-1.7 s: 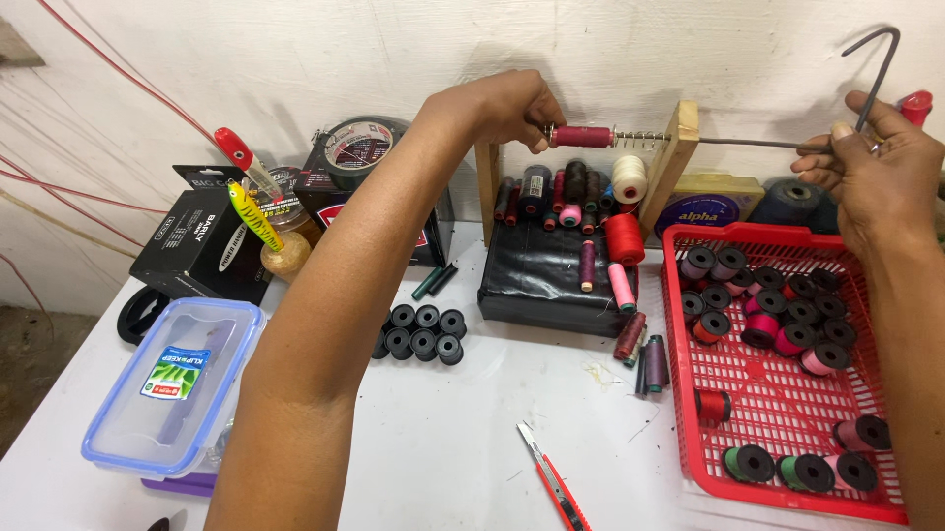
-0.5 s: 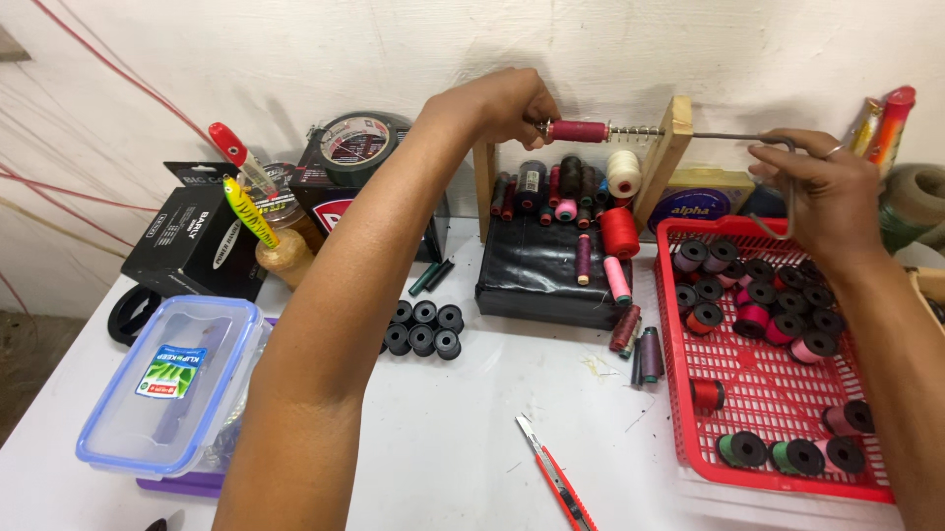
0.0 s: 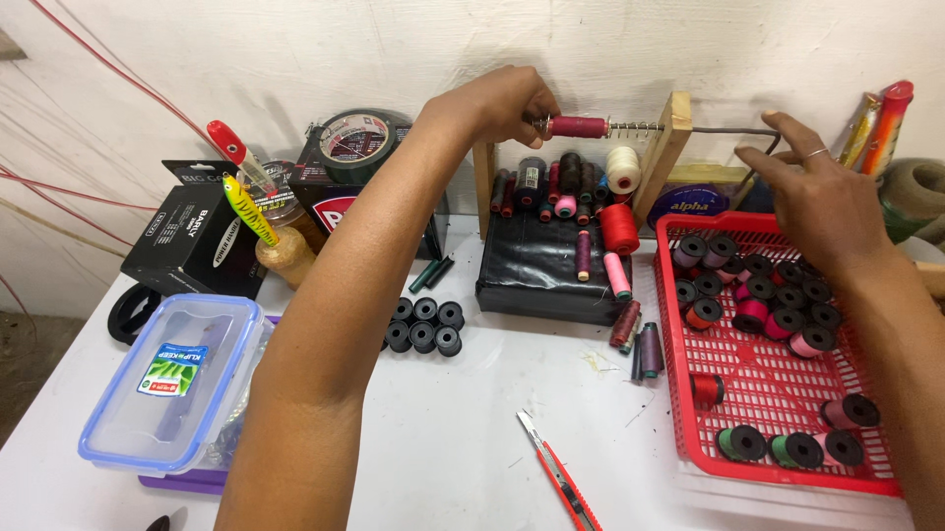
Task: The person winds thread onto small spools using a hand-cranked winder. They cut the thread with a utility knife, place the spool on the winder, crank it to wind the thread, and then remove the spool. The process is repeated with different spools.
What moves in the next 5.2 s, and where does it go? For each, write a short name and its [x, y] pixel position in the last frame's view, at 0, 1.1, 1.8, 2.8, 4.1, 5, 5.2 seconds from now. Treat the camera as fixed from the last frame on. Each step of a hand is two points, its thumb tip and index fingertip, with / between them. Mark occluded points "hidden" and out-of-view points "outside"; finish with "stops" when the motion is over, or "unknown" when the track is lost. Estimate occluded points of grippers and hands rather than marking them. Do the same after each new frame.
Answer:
left hand: [533, 148]/[548, 135] [587, 141]/[589, 118] [583, 123]/[577, 121] [583, 153]/[577, 153] [564, 269]/[565, 270] [443, 356]/[463, 329] [449, 339]/[463, 334]
right hand: [776, 174]/[745, 143] [712, 386]/[685, 331] [709, 395]/[684, 337] [662, 405]/[642, 350] [562, 231]/[564, 229] [558, 242]/[560, 247] [564, 246]/[563, 249]

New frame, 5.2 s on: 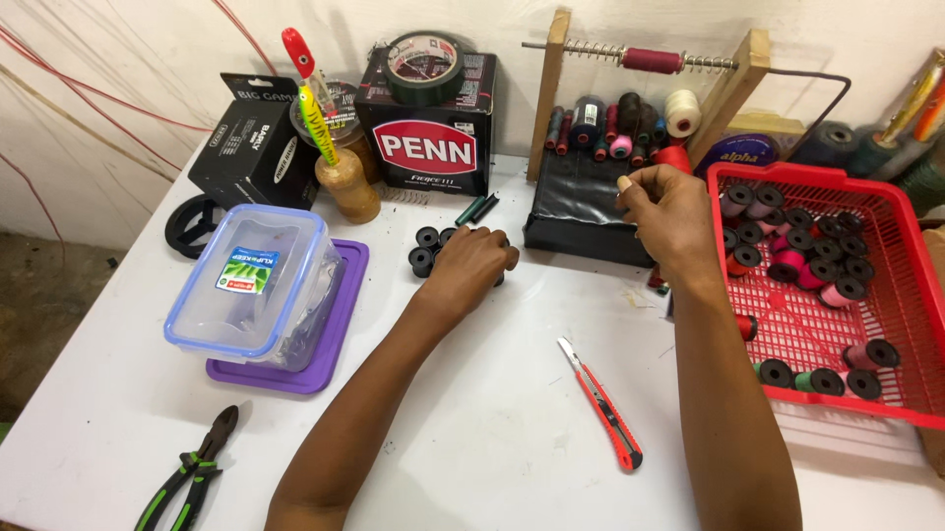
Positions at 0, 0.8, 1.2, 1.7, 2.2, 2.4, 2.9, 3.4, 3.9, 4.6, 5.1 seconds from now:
small black plastic spool: [496, 276] [599, 234] [639, 251] [630, 254] [627, 234] [625, 233] [630, 237] [633, 239] [631, 239] [619, 242] [623, 247]
left hand: [492, 273]/[507, 269] [594, 263]/[594, 212] [636, 275]/[636, 232] [625, 255]/[631, 239] [615, 241]/[619, 224] [607, 235]/[617, 220] [609, 228]/[622, 218] [613, 227]/[631, 234] [623, 225]/[628, 239] [622, 241]/[611, 237] [609, 229]/[618, 236]
right hand: [623, 183]/[621, 187] [646, 191]/[642, 198] [676, 223]/[667, 232] [671, 240]/[663, 241] [639, 245]/[643, 257] [619, 251]/[626, 260] [617, 255]/[623, 260] [622, 253]/[636, 258] [626, 256]/[658, 226] [605, 266]/[645, 217] [613, 265]/[629, 227]

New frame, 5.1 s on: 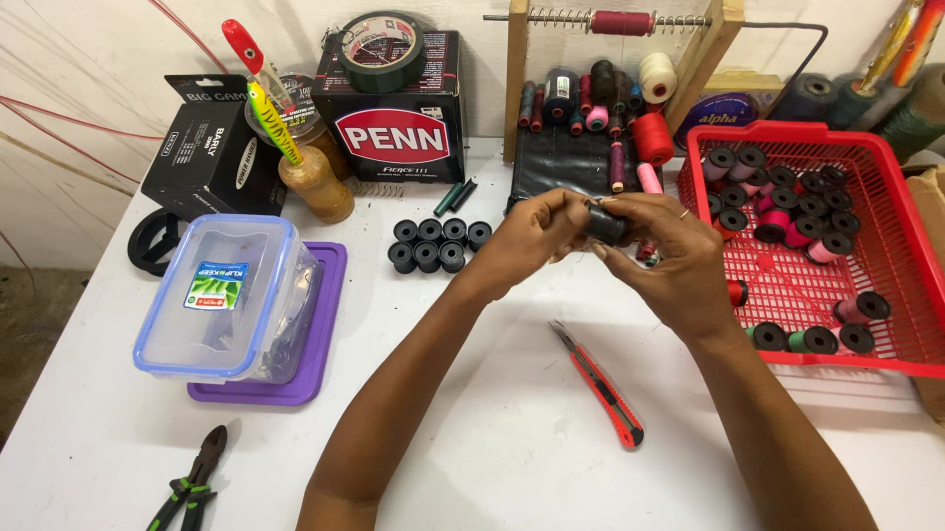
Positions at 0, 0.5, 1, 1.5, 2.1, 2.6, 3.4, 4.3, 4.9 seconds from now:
small black plastic spool: [604, 224] [611, 222] [613, 228] [620, 221] [621, 219] [624, 222] [625, 228] [633, 254] [638, 267]
left hand: [588, 206]/[598, 212] [600, 220]/[611, 210] [604, 241]/[612, 207] [610, 238]/[621, 202] [611, 245]/[615, 184] [614, 263]/[616, 191] [618, 246]/[621, 208] [628, 266]/[628, 243] [633, 281]/[634, 205]
right hand: [595, 244]/[608, 203] [600, 251]/[613, 202] [603, 262]/[609, 205] [619, 248]/[612, 206] [641, 216]/[616, 230] [654, 198]/[616, 241] [673, 198]/[632, 242] [733, 208]/[611, 238] [743, 221]/[614, 253]

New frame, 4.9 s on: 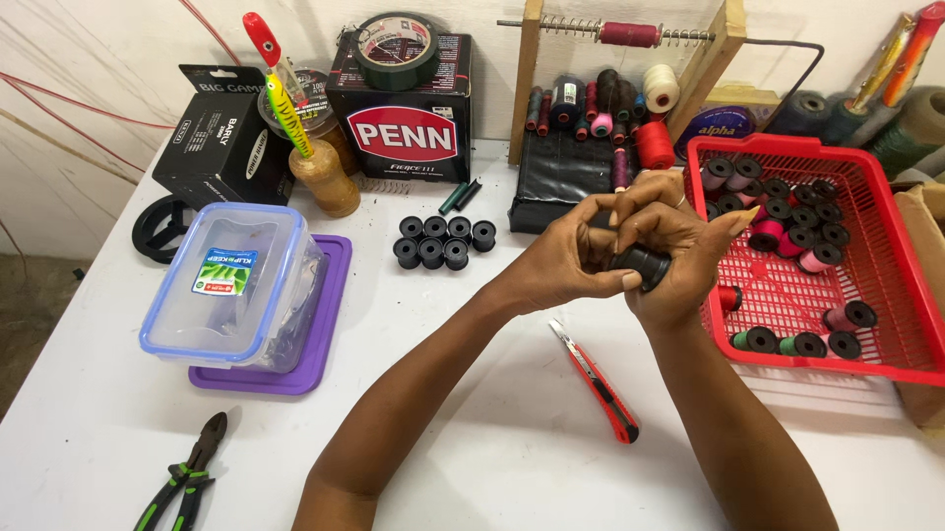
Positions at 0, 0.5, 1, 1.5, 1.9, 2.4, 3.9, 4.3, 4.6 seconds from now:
small black plastic spool: [641, 267] [636, 278] [613, 279] [597, 303] [596, 306] [593, 301] stops
left hand: [635, 281]/[637, 209] [611, 294]/[628, 220] [599, 277]/[598, 254] [583, 297]/[580, 286] [582, 308]/[578, 288] [583, 311]/[577, 299] stops
right hand: [743, 224]/[619, 252] [735, 244]/[611, 269] [706, 273]/[591, 240] [631, 306]/[605, 288] [616, 301]/[601, 292] [602, 308]/[601, 296] [602, 308]/[607, 290] [608, 303]/[613, 283] [599, 306]/[610, 286]

